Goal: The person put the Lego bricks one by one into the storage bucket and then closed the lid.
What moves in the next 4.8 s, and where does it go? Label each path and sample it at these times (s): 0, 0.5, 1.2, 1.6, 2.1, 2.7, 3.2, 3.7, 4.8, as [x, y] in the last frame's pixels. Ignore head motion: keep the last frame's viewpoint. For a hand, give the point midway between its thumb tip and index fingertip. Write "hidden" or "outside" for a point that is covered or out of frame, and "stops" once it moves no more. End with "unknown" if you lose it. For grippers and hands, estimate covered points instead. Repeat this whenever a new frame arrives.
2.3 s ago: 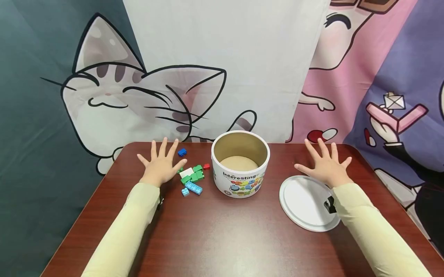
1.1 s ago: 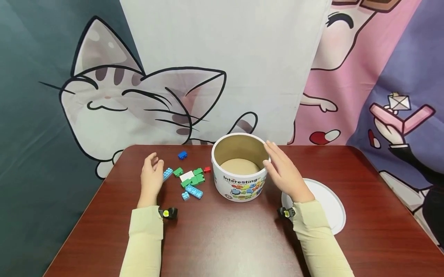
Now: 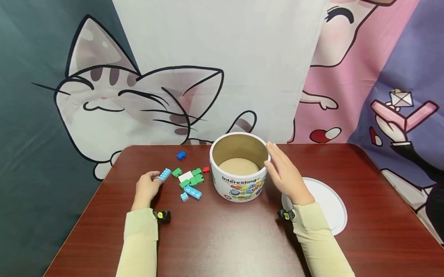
long light blue Lego brick: [164, 175] [165, 174] [172, 162] [181, 157] [195, 153] [218, 147] [232, 143] [235, 161] [235, 161]
left hand: [158, 177] [158, 176] [166, 164] [175, 159] [190, 155] [213, 148] [228, 145] [235, 144] [181, 146]

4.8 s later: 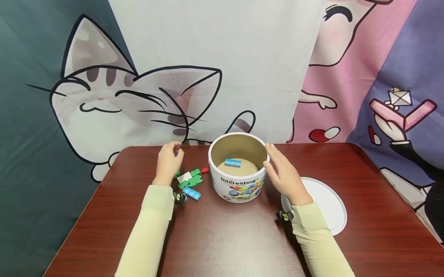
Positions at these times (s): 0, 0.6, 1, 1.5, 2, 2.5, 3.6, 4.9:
dark blue Lego brick: hidden [180, 155] [180, 156] [180, 156] [180, 154] [188, 148] [224, 144] [233, 168]
left hand: [179, 147] [176, 155] [176, 156] [176, 156] [174, 154] [183, 149] [221, 145] [216, 143]

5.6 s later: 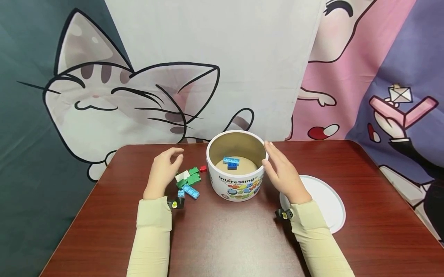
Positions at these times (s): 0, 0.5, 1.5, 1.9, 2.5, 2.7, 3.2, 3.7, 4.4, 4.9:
small green Lego brick: [173, 172] [173, 172] [173, 171] [174, 169] [181, 162] [185, 159] [193, 152] [200, 148] [225, 144] [237, 148]
left hand: [181, 154] [173, 164] [172, 171] [173, 167] [181, 161] [186, 158] [193, 152] [200, 148] [228, 144] [241, 146]

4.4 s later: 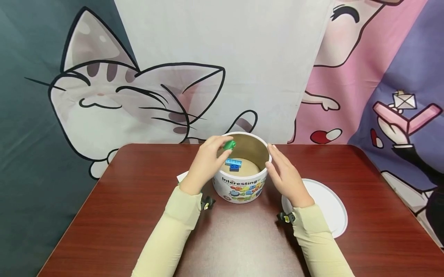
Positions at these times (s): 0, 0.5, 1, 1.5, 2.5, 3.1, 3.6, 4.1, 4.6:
small green Lego brick: [230, 145] [241, 149] hidden hidden hidden hidden hidden hidden hidden
white Lego brick: [186, 176] [186, 176] [186, 176] [186, 176] [186, 176] [185, 175] [184, 174] [184, 172] [189, 164]
left hand: [231, 145] [244, 148] [241, 138] [210, 143] [185, 169] [181, 174] [180, 173] [183, 170] [187, 162]

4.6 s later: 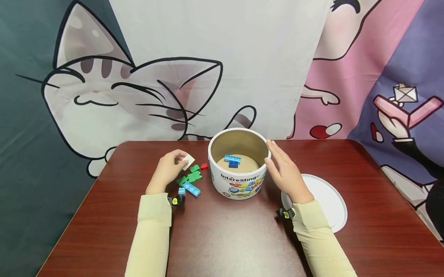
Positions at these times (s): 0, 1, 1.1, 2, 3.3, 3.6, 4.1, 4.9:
white Lego brick: [187, 162] [201, 147] [205, 148] [237, 147] hidden hidden hidden hidden
left hand: [186, 159] [198, 144] [202, 145] [238, 144] [204, 142] [194, 148] [192, 161] [193, 166]

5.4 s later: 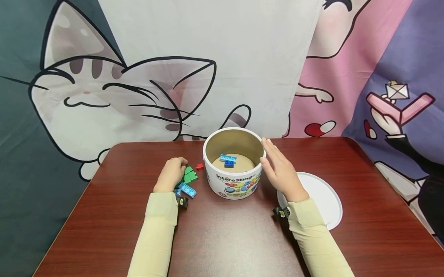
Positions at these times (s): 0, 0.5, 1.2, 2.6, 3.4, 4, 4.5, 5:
small green Lego brick: [188, 169] [188, 169] [186, 168] [194, 145] [231, 147] [245, 167] stops
left hand: [185, 165] [187, 167] [185, 166] [194, 144] [233, 148] [243, 146] [223, 136] [193, 145]

